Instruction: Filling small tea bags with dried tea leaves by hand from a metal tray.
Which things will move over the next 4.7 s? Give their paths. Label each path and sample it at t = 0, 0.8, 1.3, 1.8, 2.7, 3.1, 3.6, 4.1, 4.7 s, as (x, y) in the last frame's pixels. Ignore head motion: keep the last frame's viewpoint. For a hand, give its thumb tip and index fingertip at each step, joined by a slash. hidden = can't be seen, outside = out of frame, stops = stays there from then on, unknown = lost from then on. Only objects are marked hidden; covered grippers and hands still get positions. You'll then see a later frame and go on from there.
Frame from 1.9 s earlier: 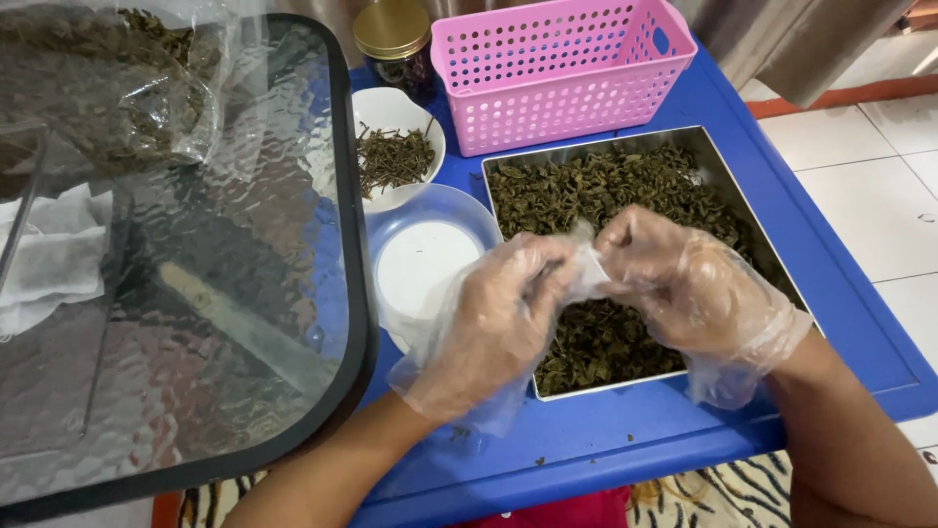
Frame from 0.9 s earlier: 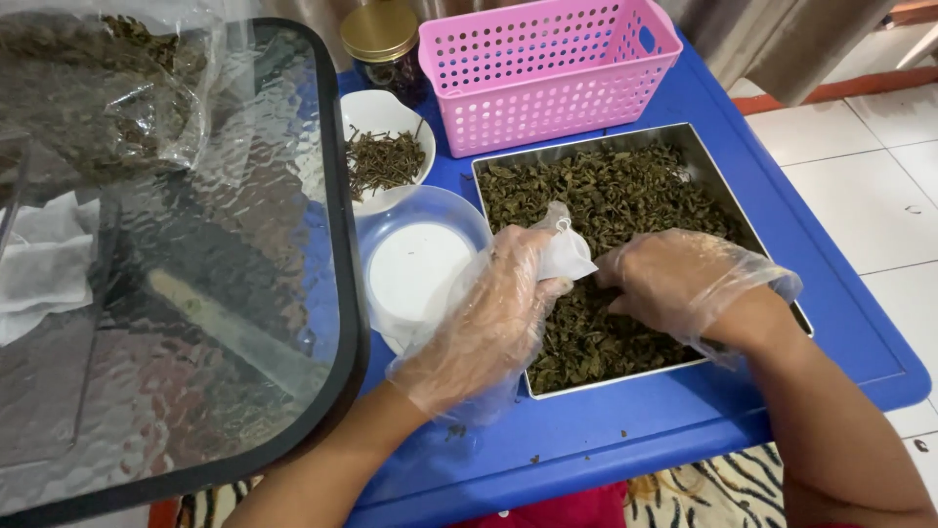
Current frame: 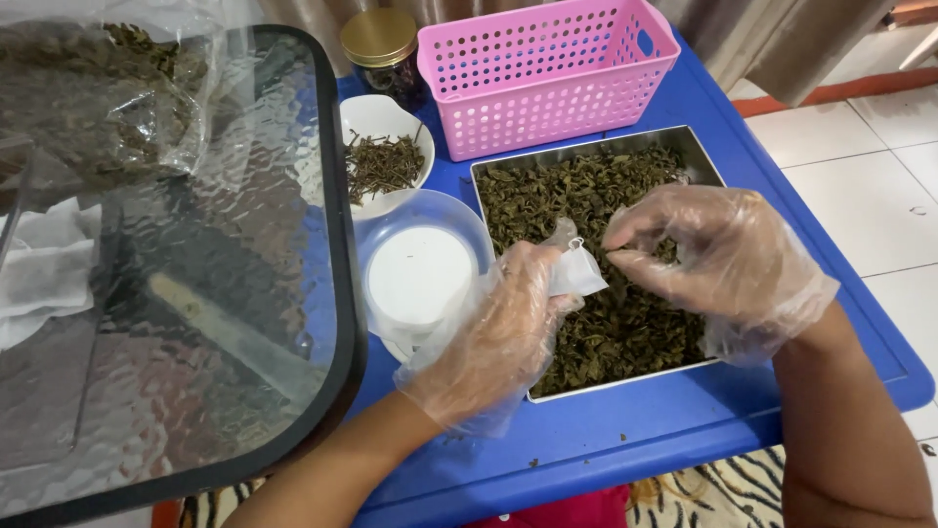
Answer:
white drawstring tea bag with leaves: (576, 273) (569, 266) (563, 263) (571, 260) (571, 285) (566, 249) (564, 248) (557, 265) (564, 264)
left hand: (546, 309)/(546, 286) (565, 287)/(566, 259) (558, 301)/(566, 255) (586, 301)/(575, 244) (554, 278)/(561, 272) (563, 286)/(559, 253) (556, 276)/(559, 246) (589, 303)/(547, 215) (554, 295)/(561, 259)
right hand: (611, 259)/(608, 251) (627, 239)/(611, 220) (613, 276)/(587, 250) (595, 259)/(599, 245) (598, 284)/(577, 279) (613, 258)/(597, 244) (603, 255)/(593, 235) (590, 270)/(582, 250) (626, 334)/(619, 307)

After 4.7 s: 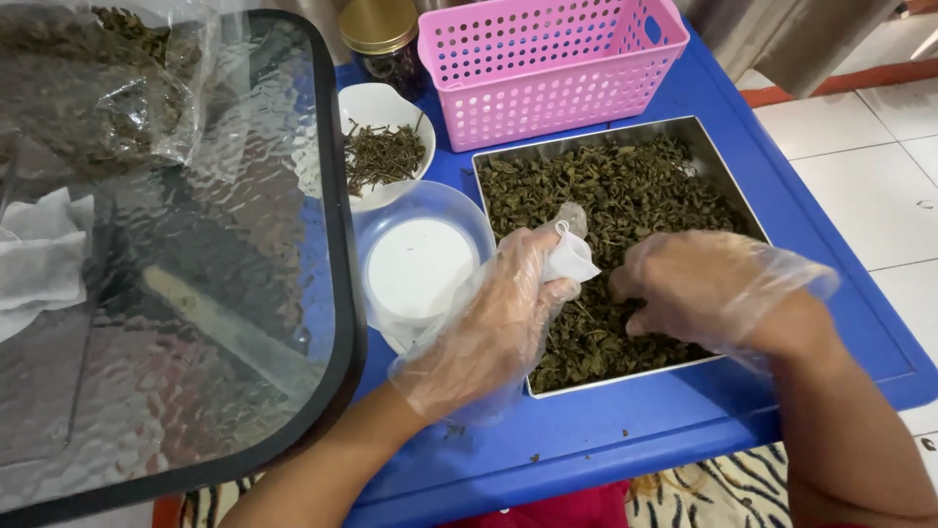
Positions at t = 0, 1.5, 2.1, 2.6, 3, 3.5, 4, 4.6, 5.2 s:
white drawstring tea bag with leaves: (569, 260) (585, 282) (562, 258) (571, 268) (584, 280) (580, 275) (582, 317) (561, 310) (577, 261)
left hand: (557, 292)/(565, 255) (571, 326)/(552, 281) (566, 281)/(566, 246) (573, 281)/(580, 242) (560, 273)/(588, 253) (563, 281)/(584, 243) (572, 292)/(580, 272) (555, 276)/(549, 256) (579, 296)/(579, 250)
right hand: (630, 331)/(623, 303) (608, 281)/(602, 264) (586, 277)/(589, 241) (599, 267)/(598, 248) (624, 259)/(619, 243) (608, 266)/(624, 256) (594, 272)/(599, 261) (571, 328)/(559, 240) (605, 253)/(602, 192)

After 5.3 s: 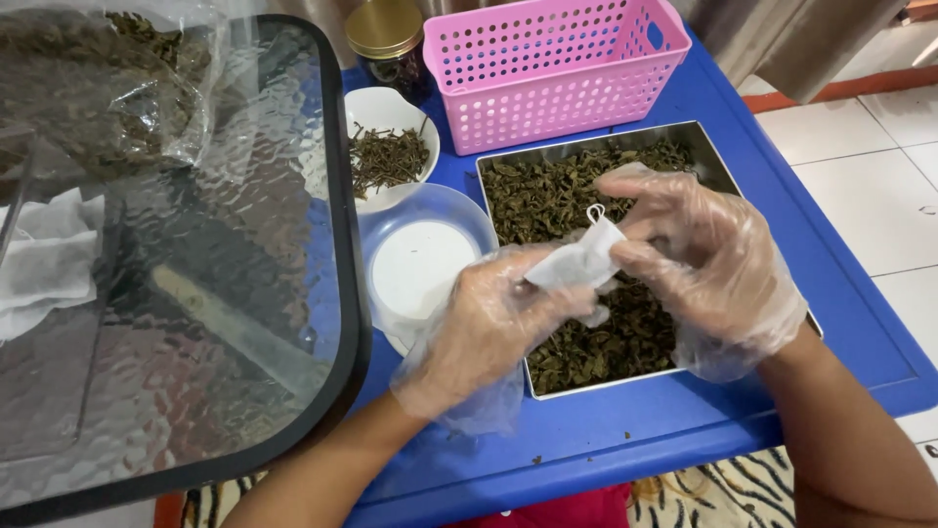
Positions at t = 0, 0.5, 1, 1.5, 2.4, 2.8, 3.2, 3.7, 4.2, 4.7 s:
white drawstring tea bag with leaves: (577, 260) (573, 254) (571, 250) (575, 246) (571, 273) (567, 276) (569, 271) (579, 248) (577, 255) (578, 273)
left hand: (582, 298)/(581, 248) (574, 273)/(581, 254) (571, 276)/(570, 246) (576, 278)/(573, 241) (564, 272)/(566, 263) (552, 268)/(557, 268) (551, 270)/(554, 273) (572, 279)/(573, 246) (572, 280)/(568, 251) (587, 294)/(581, 287)
right hand: (610, 249)/(605, 193) (609, 254)/(617, 233) (603, 261)/(617, 238) (607, 238)/(626, 228) (618, 258)/(585, 249) (591, 262)/(577, 258) (561, 298)/(552, 281) (603, 256)/(608, 235) (607, 270)/(609, 240) (584, 269)/(602, 265)

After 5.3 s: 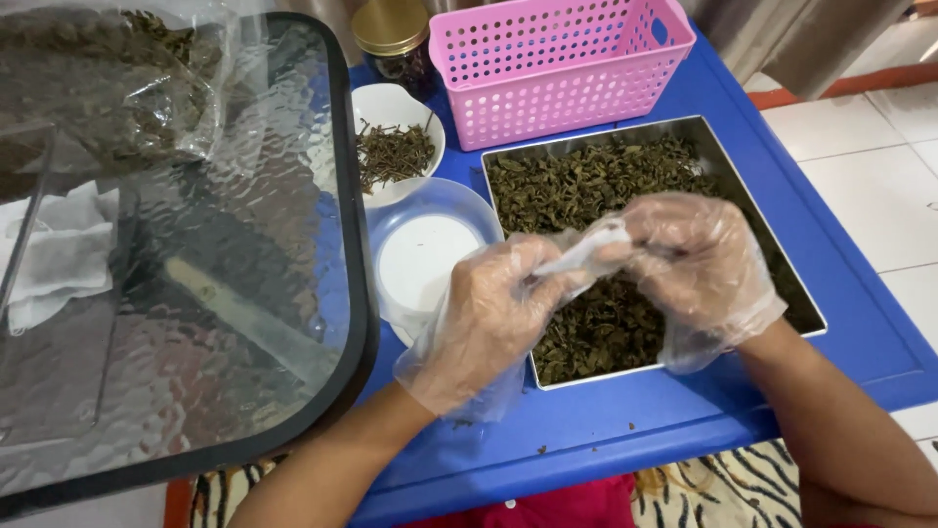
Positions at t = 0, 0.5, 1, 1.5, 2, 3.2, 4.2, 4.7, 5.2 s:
white drawstring tea bag with leaves: (583, 249) (594, 200) (452, 262) hidden hidden hidden (541, 289) (549, 277) (559, 275)
left hand: (583, 277)/(562, 282) (538, 262)/(549, 259) (288, 428)/(321, 387) (315, 482)/(330, 456) (316, 458)/(327, 438) (345, 331)/(364, 300) (492, 269)/(505, 261) (524, 263)/(529, 249) (491, 252)/(507, 242)
right hand: (606, 259)/(596, 251) (627, 189)/(631, 179) (452, 224)/(444, 216) (583, 137)/(569, 123) (632, 119)/(617, 100) (444, 238)/(455, 232) (544, 260)/(523, 256) (590, 233)/(558, 235) (552, 250)/(555, 256)

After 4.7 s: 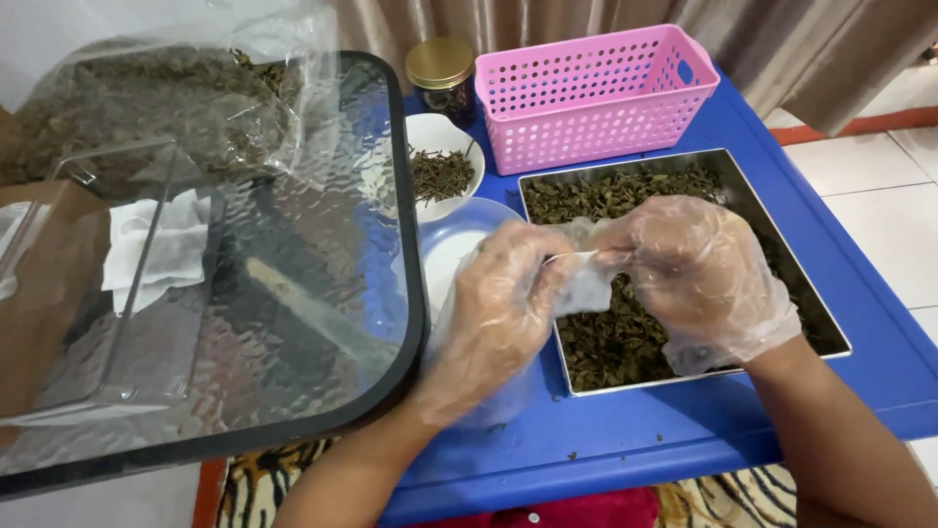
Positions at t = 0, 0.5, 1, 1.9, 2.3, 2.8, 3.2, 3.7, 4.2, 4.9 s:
white drawstring tea bag with leaves: (585, 286) (596, 282) (600, 206) (181, 304) (169, 337) stops
empty white tea bag: hidden hidden hidden hidden hidden hidden hidden (547, 94) (557, 96) (577, 43)
left hand: (572, 264)/(577, 252) (547, 251)/(557, 245) (529, 243)/(525, 255) (492, 241)/(492, 227) (466, 228)/(472, 209) (454, 260)/(451, 230) (486, 240)/(483, 222) (472, 235)/(476, 213) (469, 238)/(467, 211) (460, 241)/(455, 213)
right hand: (625, 245)/(596, 246) (595, 255)/(597, 261) (636, 175)/(617, 193) (105, 295)/(105, 295) (81, 100)/(125, 110) (564, 101)/(595, 102) (556, 107)/(553, 116) (548, 81)/(570, 84) (562, 71)/(578, 79) (614, 23)/(603, 36)

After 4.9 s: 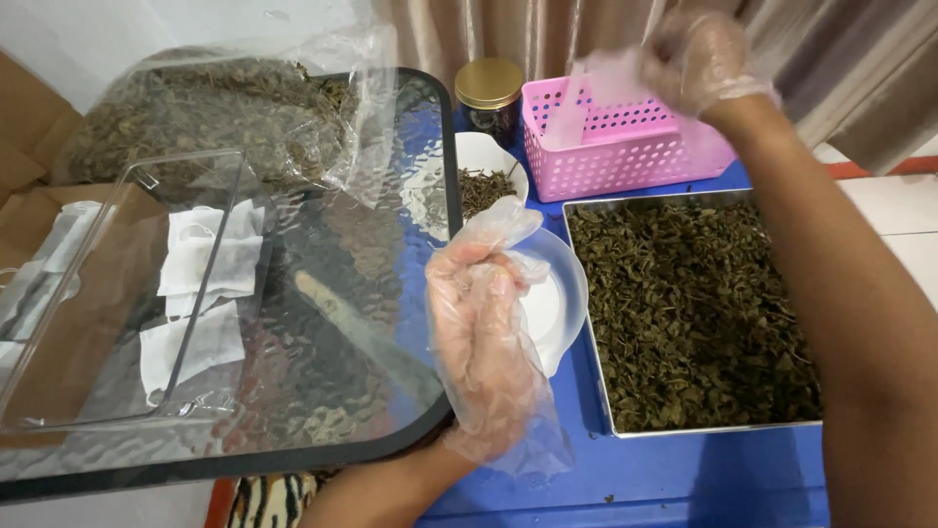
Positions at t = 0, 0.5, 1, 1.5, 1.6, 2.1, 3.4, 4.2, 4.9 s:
empty white tea bag: (616, 76) (652, 96) (639, 266) (637, 289) (662, 251) (630, 275) (626, 277) (631, 295) (654, 327)
left hand: (492, 283)/(488, 252) (508, 274)/(502, 239) (637, 305)/(606, 251) (615, 294)/(605, 263) (635, 293)/(593, 242) (651, 307)/(652, 312) (636, 307)/(643, 309) (645, 324)/(636, 338) (630, 300)/(643, 279)
right hand: (655, 60)/(643, 71) (701, 72)/(669, 71) (687, 254)/(679, 208) (674, 311)/(677, 296) (706, 252)/(719, 245) (665, 295)/(665, 290) (638, 322)/(635, 296) (656, 311)/(643, 305) (662, 340)/(647, 328)

